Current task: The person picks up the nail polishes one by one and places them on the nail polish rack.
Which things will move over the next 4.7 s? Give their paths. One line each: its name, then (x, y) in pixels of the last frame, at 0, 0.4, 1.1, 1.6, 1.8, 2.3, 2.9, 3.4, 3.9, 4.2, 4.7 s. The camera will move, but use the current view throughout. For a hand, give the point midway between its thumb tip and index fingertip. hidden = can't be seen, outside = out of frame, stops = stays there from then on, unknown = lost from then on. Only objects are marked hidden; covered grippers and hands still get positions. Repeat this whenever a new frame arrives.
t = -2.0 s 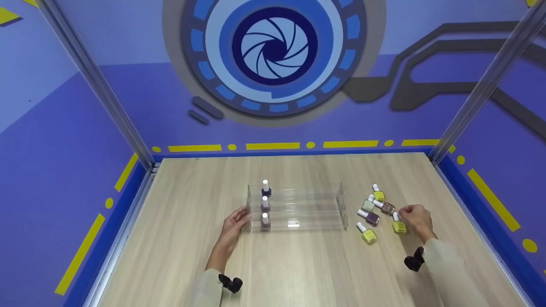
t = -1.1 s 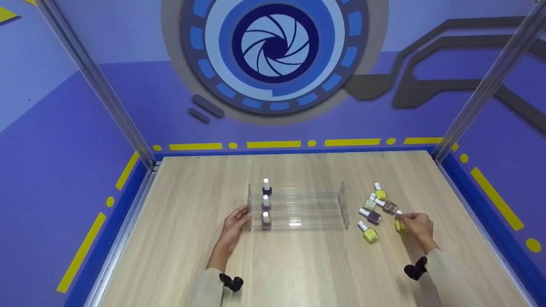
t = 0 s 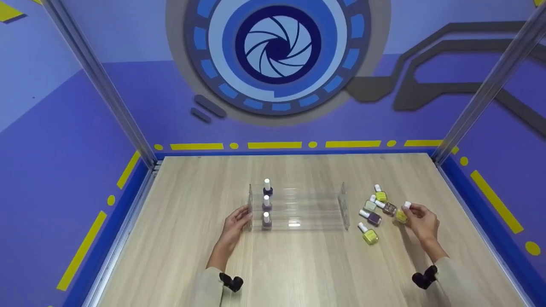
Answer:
yellow nail polish bottle: (402, 214) (387, 203) (362, 195) (338, 187) (329, 186) (314, 185) (304, 188) stops
right hand: (408, 210) (392, 200) (367, 193) (341, 186) (332, 185) (317, 184) (308, 187) (305, 191) (326, 186) (354, 186) (391, 190)

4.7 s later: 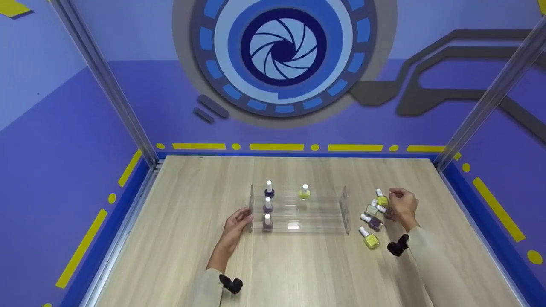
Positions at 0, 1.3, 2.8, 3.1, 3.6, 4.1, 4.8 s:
yellow nail polish bottle: (381, 199) (382, 195) (399, 200) (402, 201) (395, 199) (383, 197) (365, 194)
right hand: (392, 195) (385, 201) (400, 203) (402, 203) (396, 201) (385, 201) (368, 196)

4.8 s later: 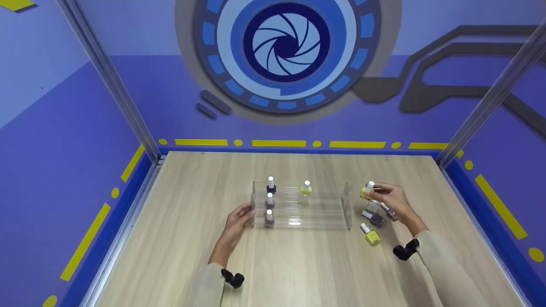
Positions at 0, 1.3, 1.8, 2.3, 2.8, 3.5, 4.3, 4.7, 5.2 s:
yellow nail polish bottle: (367, 191) (333, 194) (319, 197) (312, 200) (310, 200) stops
right hand: (370, 193) (336, 195) (321, 200) (314, 202) (312, 203) (309, 205) (328, 200) (359, 203) (372, 218)

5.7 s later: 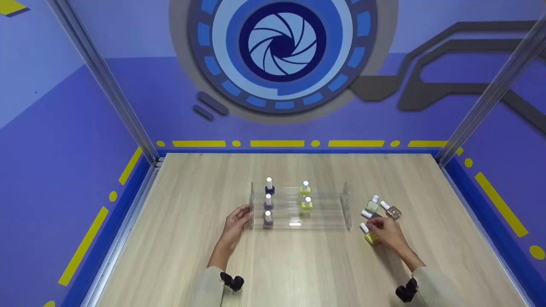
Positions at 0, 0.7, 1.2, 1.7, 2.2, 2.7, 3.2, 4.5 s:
yellow nail polish bottle: (369, 235) (367, 237) (369, 235) (367, 231) (362, 220) (352, 214) (337, 213) (310, 216)
left hand: (256, 212) (256, 212) (252, 207) (253, 199) (256, 202) stops
right hand: (371, 228) (365, 232) (369, 226) (368, 223) (362, 213) (355, 211) (340, 211) (314, 215)

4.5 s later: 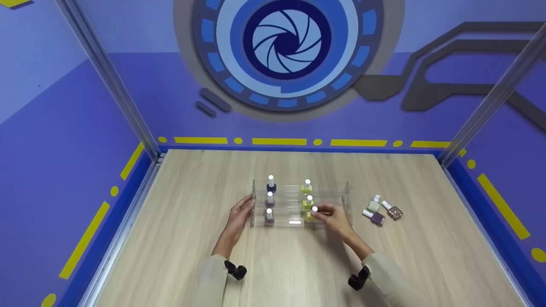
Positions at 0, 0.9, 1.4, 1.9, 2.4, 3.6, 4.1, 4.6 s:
right hand: (315, 214) (307, 219) (316, 215) (349, 195) (389, 190) (387, 208) (394, 208) (399, 205)

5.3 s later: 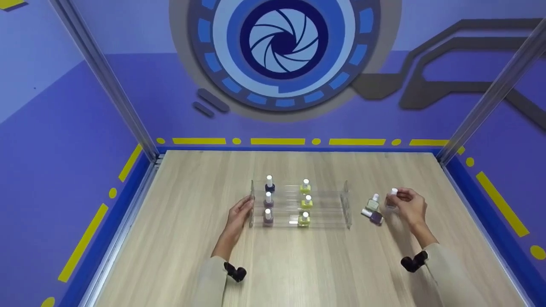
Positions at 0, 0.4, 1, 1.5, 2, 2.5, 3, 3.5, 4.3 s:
brown glitter nail polish bottle: (392, 199) (377, 192) (360, 187) (348, 186) (339, 185) (335, 186) stops
right hand: (394, 196) (380, 190) (363, 185) (352, 184) (343, 183) (337, 185) (336, 187) (361, 181) (386, 201)

